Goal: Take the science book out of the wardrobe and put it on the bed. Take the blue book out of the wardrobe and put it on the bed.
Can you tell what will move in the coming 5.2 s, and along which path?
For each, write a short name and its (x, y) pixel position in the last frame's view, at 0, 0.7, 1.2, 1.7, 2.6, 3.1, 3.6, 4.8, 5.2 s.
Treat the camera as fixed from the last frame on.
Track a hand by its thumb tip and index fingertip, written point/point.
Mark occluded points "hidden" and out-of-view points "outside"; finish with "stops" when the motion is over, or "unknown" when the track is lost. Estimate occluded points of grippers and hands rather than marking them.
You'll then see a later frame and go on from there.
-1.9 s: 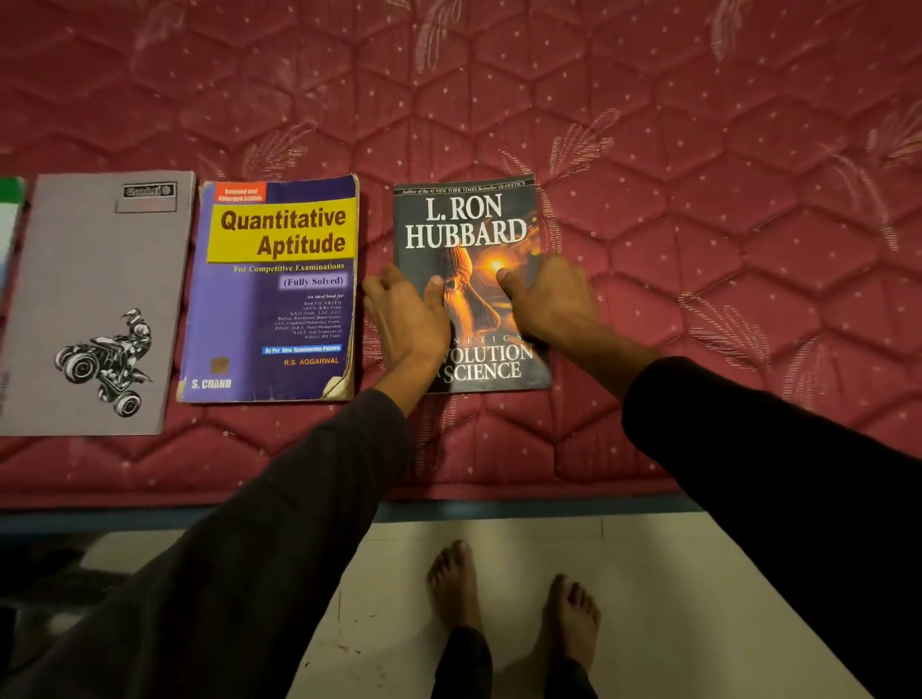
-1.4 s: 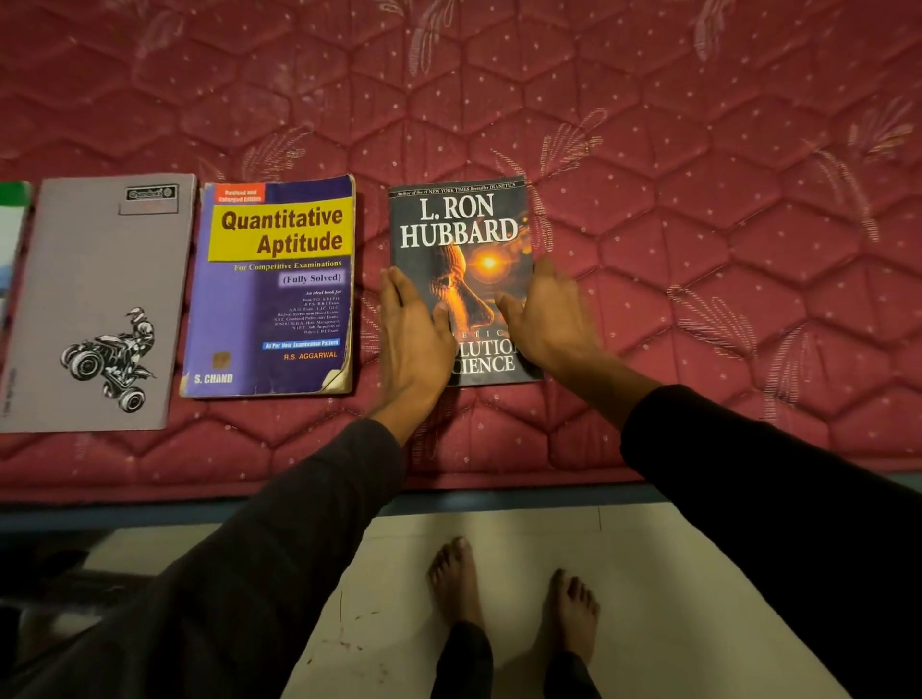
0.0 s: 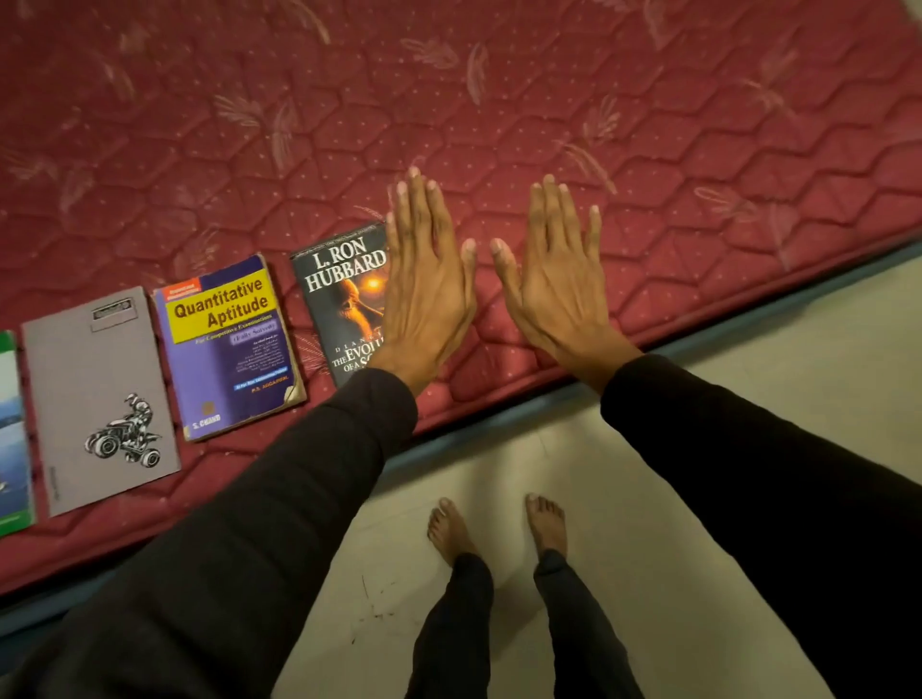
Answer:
left hand: (463, 239)/(424, 183) (785, 291)/(771, 200) outside outside unknown
right hand: (497, 242)/(542, 189) (811, 314)/(877, 263) outside outside unknown

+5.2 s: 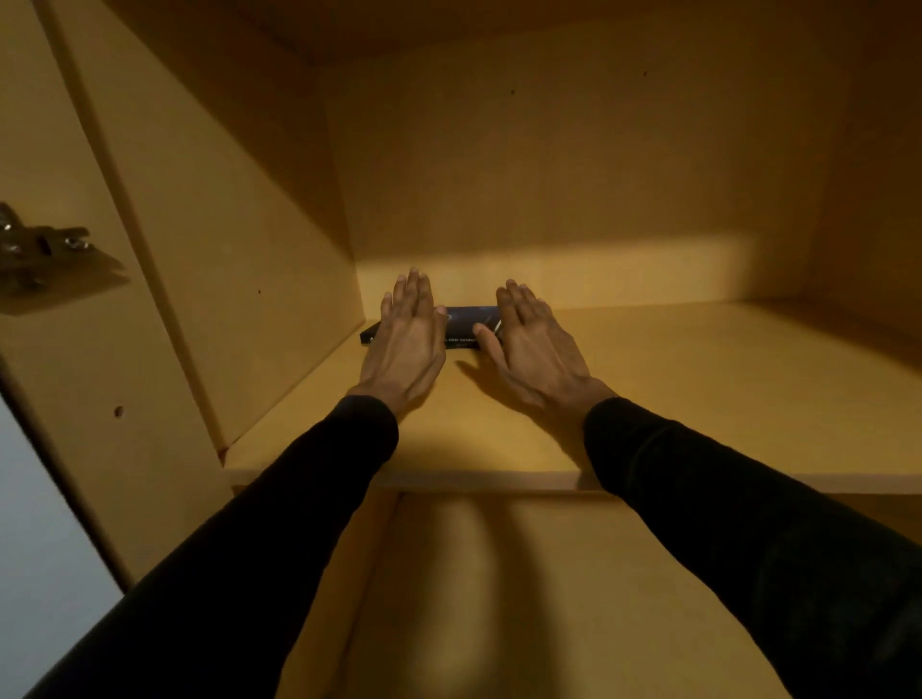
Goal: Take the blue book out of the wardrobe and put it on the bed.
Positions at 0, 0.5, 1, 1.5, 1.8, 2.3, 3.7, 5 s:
dark blue hardcover book: (452, 323) (452, 323) (452, 323) (438, 320) (436, 319) (434, 315) (464, 256) (732, 385)
left hand: (439, 309)/(421, 276) (448, 325)/(430, 292) (436, 323)/(414, 291) (428, 322)/(407, 291) (426, 324)/(407, 291) (432, 324)/(418, 284) (432, 253)/(436, 256) (705, 365)/(680, 362)
right hand: (481, 324)/(504, 286) (467, 343)/(489, 305) (464, 344)/(475, 327) (466, 338)/(471, 325) (462, 336)/(466, 318) (470, 338)/(466, 302) (490, 251)/(504, 252) (829, 361)/(807, 380)

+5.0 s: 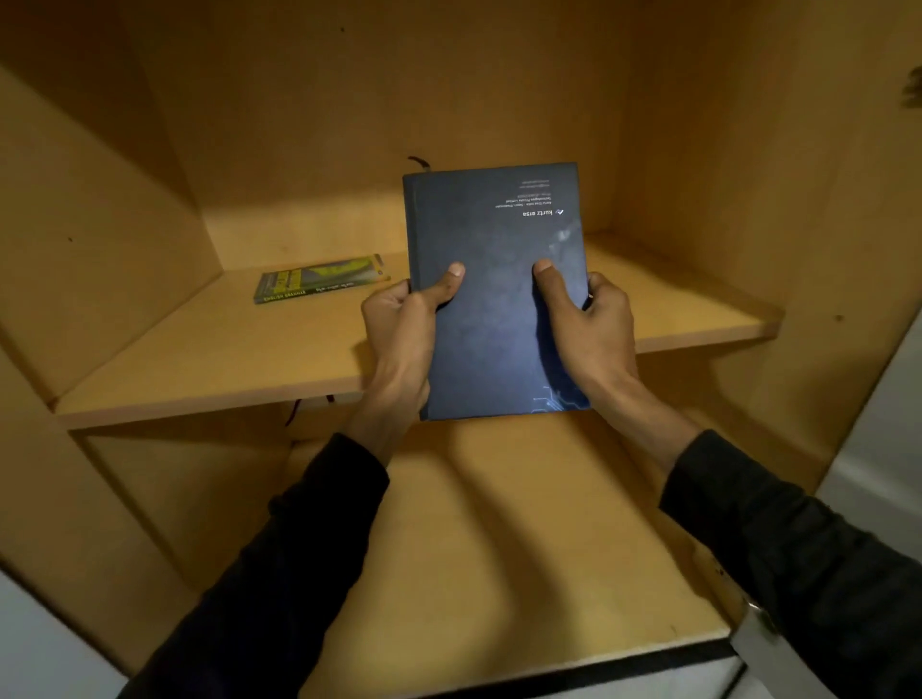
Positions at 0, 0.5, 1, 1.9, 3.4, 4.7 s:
dark blue hardcover book: (498, 291) (546, 424) (678, 594) hidden hidden hidden
left hand: (466, 274)/(457, 275) (517, 394)/(512, 387) (638, 532)/(631, 541) outside unknown
right hand: (543, 263)/(543, 282) (603, 403)/(606, 425) (746, 581)/(746, 595) unknown

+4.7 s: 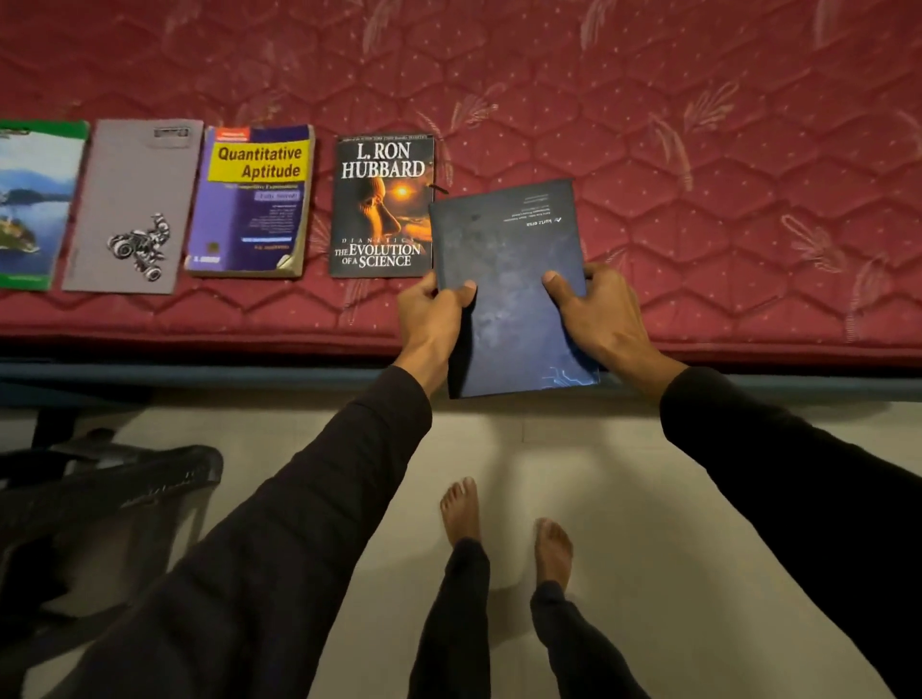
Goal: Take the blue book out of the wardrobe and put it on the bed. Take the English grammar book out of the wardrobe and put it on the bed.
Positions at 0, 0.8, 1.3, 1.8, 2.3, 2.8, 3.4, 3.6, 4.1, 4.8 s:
dark blue hardcover book: (511, 288) (509, 204) (509, 199) (522, 199) (522, 199) (522, 199) (522, 199) (522, 199) (522, 199) hidden
left hand: (469, 290)/(468, 272) (475, 222)/(478, 193) (481, 219)/(455, 183) (506, 257)/(501, 211) (583, 285)/(573, 237) (767, 353)/(734, 280) outside outside outside unknown
right hand: (550, 270)/(555, 284) (540, 209)/(548, 199) (540, 210)/(560, 188) (548, 261)/(571, 236) (615, 301)/(638, 267) (822, 390)/(856, 342) outside outside unknown

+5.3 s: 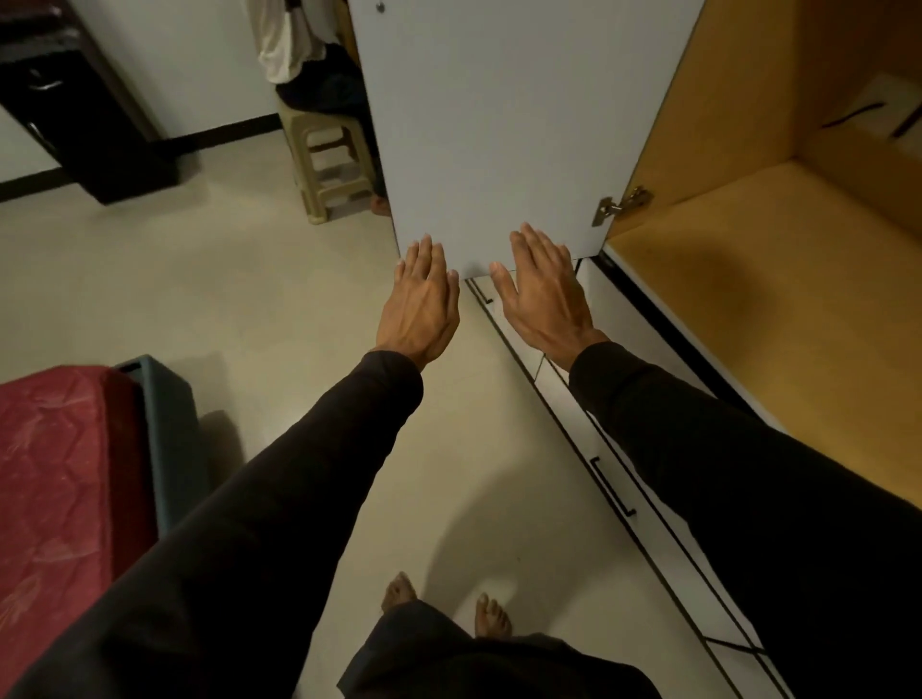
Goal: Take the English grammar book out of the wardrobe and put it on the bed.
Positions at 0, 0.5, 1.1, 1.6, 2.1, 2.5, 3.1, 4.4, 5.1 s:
left hand: (450, 274)/(434, 245) (556, 175)/(552, 139) (741, 90)/(756, 48) outside outside outside outside outside outside
right hand: (499, 266)/(516, 238) (593, 183)/(626, 165) (765, 93)/(827, 68) outside outside outside outside outside outside

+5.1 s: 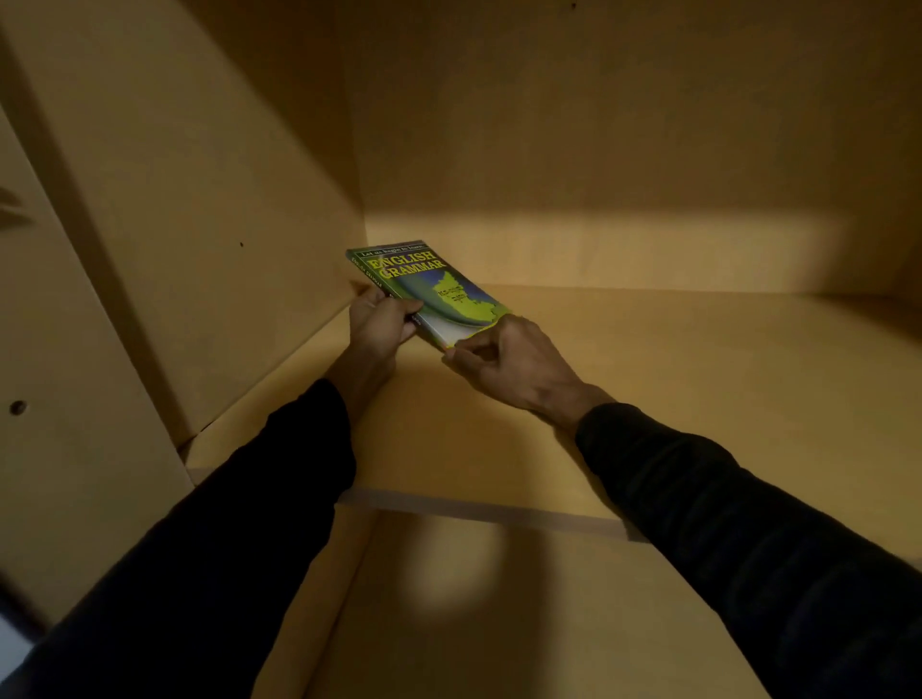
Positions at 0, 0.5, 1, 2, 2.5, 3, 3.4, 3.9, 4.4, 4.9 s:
green English grammar book: (431, 291) (482, 275) (474, 256) (349, 476) outside hidden hidden hidden hidden hidden
left hand: (417, 310)/(413, 290) (430, 287)/(431, 266) (424, 275)/(429, 253) (276, 598)/(243, 542) unknown
right hand: (452, 348)/(456, 358) (522, 266)/(505, 299) (510, 285)/(505, 272) (405, 526)/(410, 525) unknown

